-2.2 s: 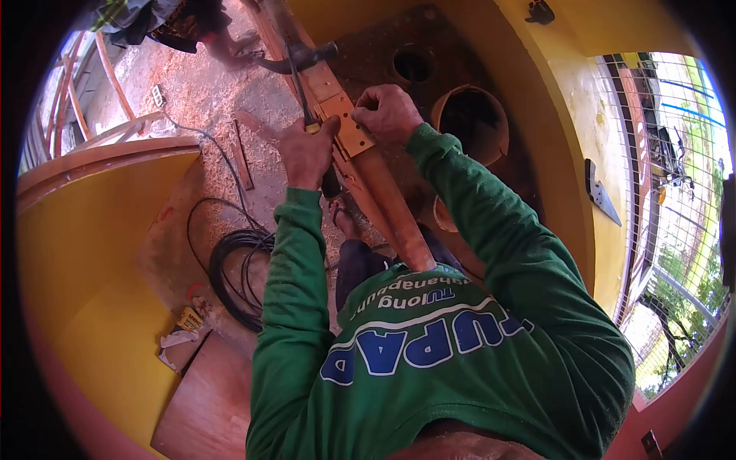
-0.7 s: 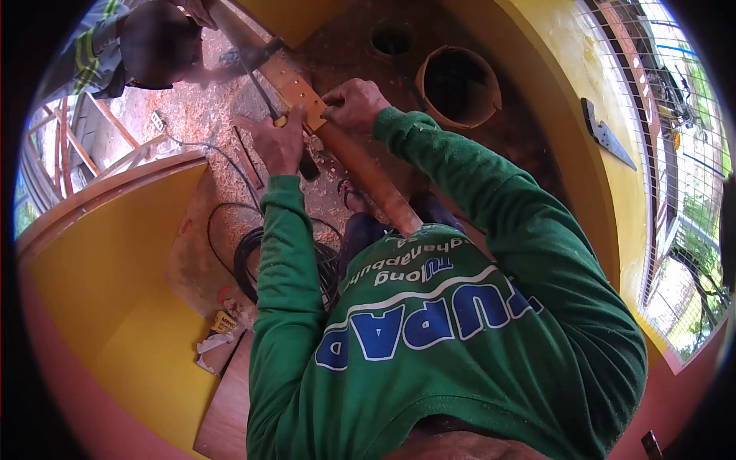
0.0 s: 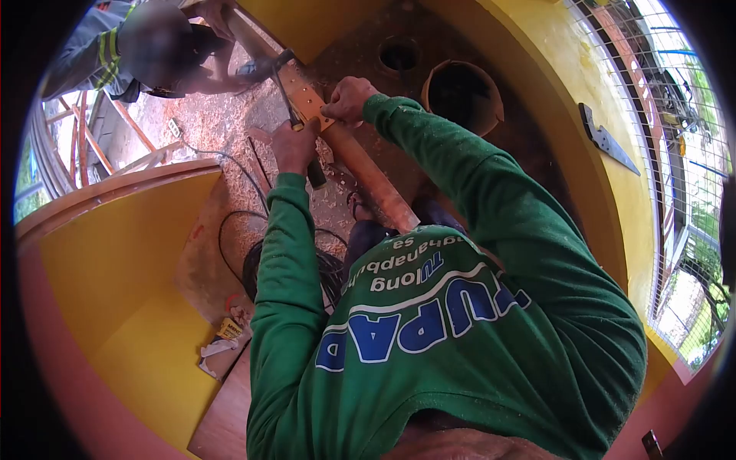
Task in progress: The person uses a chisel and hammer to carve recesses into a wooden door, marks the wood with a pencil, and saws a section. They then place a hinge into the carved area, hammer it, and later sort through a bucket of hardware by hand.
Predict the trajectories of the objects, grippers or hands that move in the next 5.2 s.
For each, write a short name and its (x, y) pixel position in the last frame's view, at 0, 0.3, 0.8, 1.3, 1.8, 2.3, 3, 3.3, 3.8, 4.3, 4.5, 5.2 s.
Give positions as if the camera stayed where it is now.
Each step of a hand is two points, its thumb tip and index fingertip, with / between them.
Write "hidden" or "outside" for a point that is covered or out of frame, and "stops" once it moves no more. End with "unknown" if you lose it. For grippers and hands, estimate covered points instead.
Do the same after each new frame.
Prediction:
brass door hinge: (308, 107) (309, 106) (310, 106) (311, 106) (311, 107) (317, 109) (315, 111) (318, 110) (316, 111) (317, 110) (313, 110) (501, 97)
chisel with black and yellow handle: (296, 123) (297, 124) (296, 124) (296, 124) (296, 123) (290, 118) (291, 117) (291, 117) (290, 117) (291, 115) (285, 117) (481, 116)
yellow pencil: hidden hidden hidden hidden hidden (356, 97) (323, 98) (346, 92) (381, 84) (415, 78) (442, 101) (558, 117)
left hand: (316, 120)/(304, 130) (318, 120)/(302, 131) (321, 116)/(303, 119) (310, 124)/(293, 128) (317, 117)/(284, 120) (308, 108)/(298, 119) (309, 106)/(294, 118) (309, 107)/(293, 118) (310, 103)/(294, 118) (309, 105)/(293, 115) (303, 109)/(297, 116) (503, 116)/(494, 123)
right hand: (326, 112)/(338, 116) (336, 112)/(342, 118) (310, 143)/(296, 138) (443, 326)/(413, 326) (638, 371)/(617, 371) (350, 112)/(357, 108) (322, 109)/(326, 102) (339, 124)/(346, 123) (339, 131)/(343, 131) (419, 80)/(426, 81) (438, 106)/(446, 105) (542, 107)/(539, 109)

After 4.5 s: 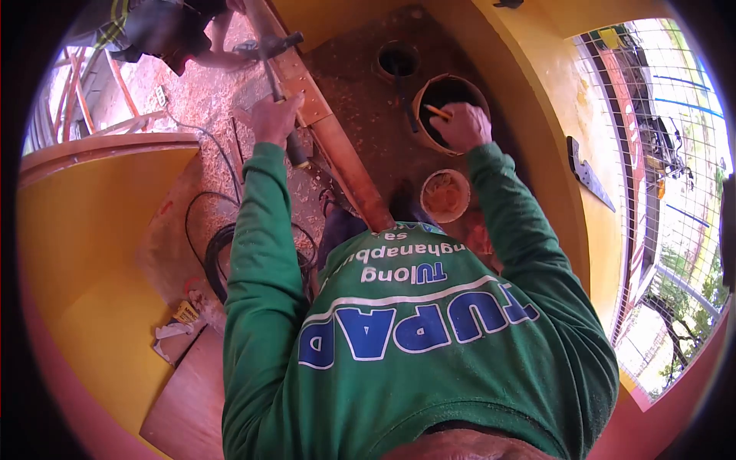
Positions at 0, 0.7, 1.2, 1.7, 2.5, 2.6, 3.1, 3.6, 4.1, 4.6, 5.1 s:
brass door hinge: (307, 100) (497, 119) (569, 115) (574, 122) (574, 122) (574, 122) hidden hidden hidden hidden hidden
chisel with black and yellow handle: (279, 101) (481, 134) (447, 183) (412, 180) (195, 234) (198, 235) (195, 276) (201, 251) (276, 326) (302, 213) (349, 54)
yellow pencil: (439, 113) (550, 147) (589, 132) (611, 110) hidden hidden hidden hidden hidden hidden hidden
claw hammer with wooden handle: (271, 44) (271, 44) (271, 44) (271, 44) (271, 44) (271, 44) (271, 44) (271, 44) (274, 19) (273, 22) (199, 95)
left hand: (299, 96)/(291, 103) (501, 138)/(491, 143) (468, 188)/(452, 192) (436, 183)/(421, 186) (206, 234)/(209, 234) (208, 236)/(212, 236) (200, 260)/(214, 255) (201, 85)/(212, 67) (260, 14)/(282, 4) (261, 22)/(274, 14) (200, 105)/(198, 96)
right hand: (435, 117)/(442, 117) (537, 136)/(533, 137) (581, 121)/(577, 123) (606, 116)/(599, 108) unknown

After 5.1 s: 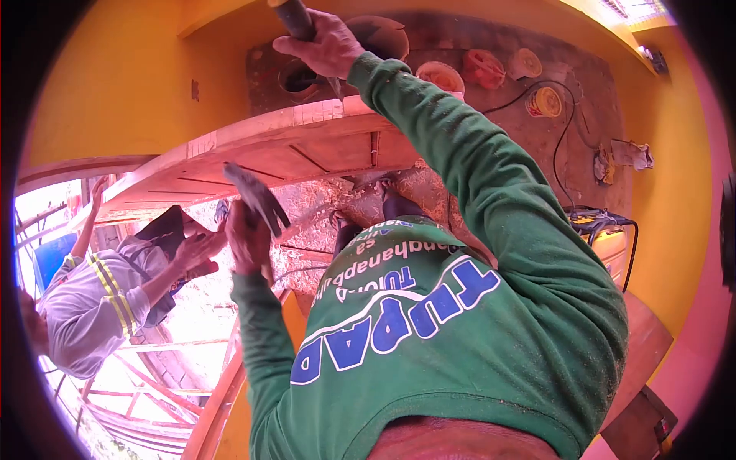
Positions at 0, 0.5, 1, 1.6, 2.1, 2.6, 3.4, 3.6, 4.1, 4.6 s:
claw hammer with wooden handle: (255, 207) (299, 263) (308, 252) (284, 234) (183, 90) (180, 62) (228, 76) (228, 76) (232, 75) (230, 67)
left hand: (265, 208)/(256, 208) (310, 270)/(301, 265) (319, 263)/(308, 257) (300, 245)/(288, 239) (216, 102)/(196, 93) (203, 67)/(190, 56) (240, 111)/(228, 84) (241, 111)/(228, 86) (242, 110)/(230, 87) (232, 84)/(223, 66)
right hand: (274, 46)/(285, 32) (270, 61)/(276, 46) (271, 60)/(276, 47) (275, 56)/(278, 50) (286, 38)/(284, 48) (283, 30)/(282, 26) (279, 53)/(270, 46) (286, 52)/(280, 43) (287, 48)/(271, 28) (290, 53)/(283, 46)

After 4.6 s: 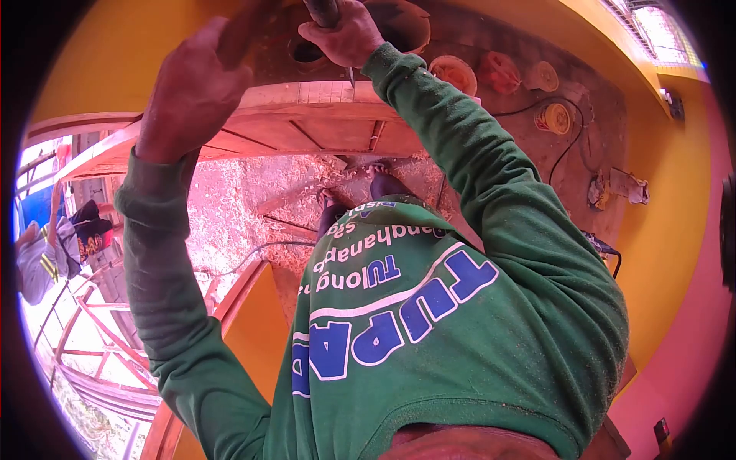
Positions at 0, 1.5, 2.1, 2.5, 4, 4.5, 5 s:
chisel with black and yellow handle: (331, 25) (330, 20) (332, 23) (325, 26) (337, 19) (345, 8) (346, 24)
claw hammer with wooden handle: (239, 34) (239, 42) (160, 25) (188, 20) (212, 12) (234, 26) (227, 52)
left hand: (239, 55)/(232, 32) (237, 84)/(227, 55) (193, 37)/(186, 11) (207, 43)/(207, 17) (234, 24)/outside (227, 61)/(226, 36) (222, 89)/(214, 61)
right hand: (308, 25)/(302, 17) (303, 14)/outside (296, 20)/(301, 21) (294, 27)/(298, 23) (313, 23)/(314, 19) (321, 8)/(322, 6) (319, 30)/(326, 29)

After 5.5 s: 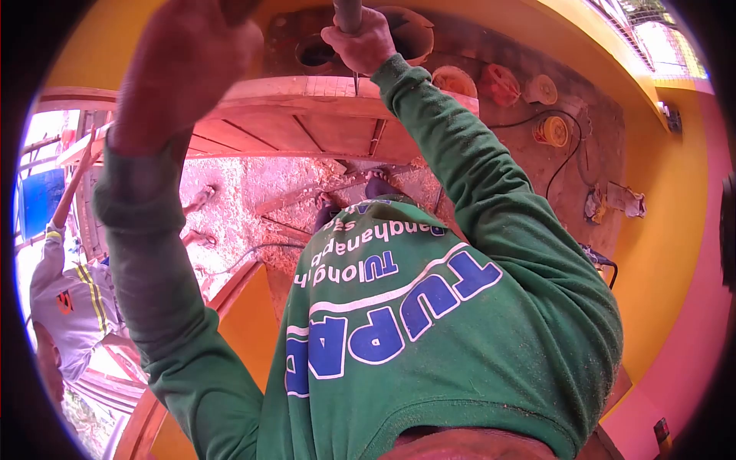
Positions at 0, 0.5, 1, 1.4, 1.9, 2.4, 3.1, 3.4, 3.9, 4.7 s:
chisel with black and yellow handle: (350, 29) (347, 17) (341, 36) (343, 39) outside (348, 67) (343, 47) (351, 77) (352, 72) (488, 155)
claw hammer with wooden handle: (236, 11) (254, 16) (235, 30) (252, 27) (262, 55) (237, 187) (258, 236) (265, 228) (296, 209) (394, 122)
wooden panel door: (274, 118) (274, 118) (274, 118) (274, 118) (274, 118) (264, 125) (258, 128) (259, 125) (268, 121) (281, 115)
left hand: (254, 25)/outside (243, 47)/(244, 23) (231, 59)/(231, 26) (248, 56)/(250, 21) (241, 119)/(232, 94) (248, 228)/(236, 218) (271, 268)/(260, 261) (274, 261)/(263, 255) (292, 244)/(281, 234) (423, 176)/(407, 161)
right hand: (325, 33)/(331, 34) (324, 22)/(328, 20) (320, 38)/(323, 33) (322, 45)/(329, 41) outside (353, 93)/(351, 66) (350, 62)/(350, 51) (355, 93)/(357, 80) (352, 79)/(355, 69) (482, 164)/(482, 153)

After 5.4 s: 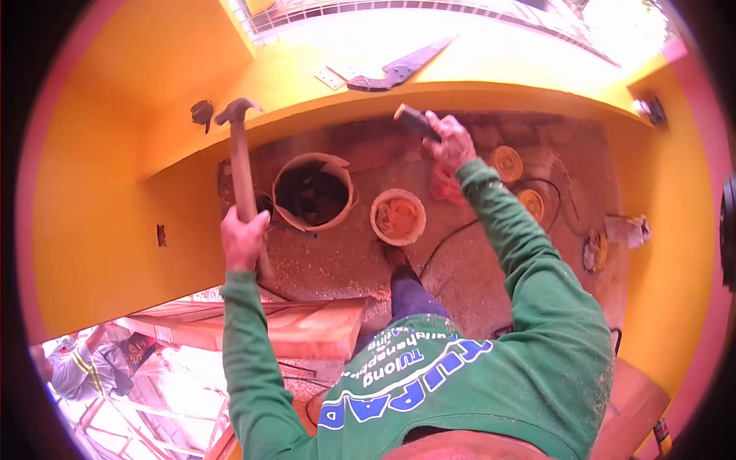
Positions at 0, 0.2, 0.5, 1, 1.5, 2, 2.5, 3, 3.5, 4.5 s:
brass door hinge: (336, 75) (336, 75) (336, 75) (336, 75) (334, 75) (327, 65) (283, 205) (263, 368) (277, 388) (240, 367)
chisel with black and yellow handle: (435, 133) (418, 74) (411, 62) stops
claw hammer with wooden handle: (240, 155) (263, 113) (272, 107) (278, 105) stops
left hand: (266, 214)/(255, 216) (284, 148)/(273, 154) (294, 132)/(281, 140) (300, 124)/(281, 133) (270, 214)/(249, 207) (295, 261)/(280, 254) (314, 261)/(289, 233) (268, 375)/(273, 365) (271, 397)/(272, 384) (230, 378)/(231, 368)
right hand: (426, 144)/(428, 115) (415, 83)/(412, 65) (409, 69)/(405, 57) (371, 60)/(381, 48) (340, 77)/(350, 68) (330, 62)/(333, 58) (291, 202)/(283, 198) (266, 359)/(265, 356) (265, 374)/(262, 371) (234, 356)/(236, 354)

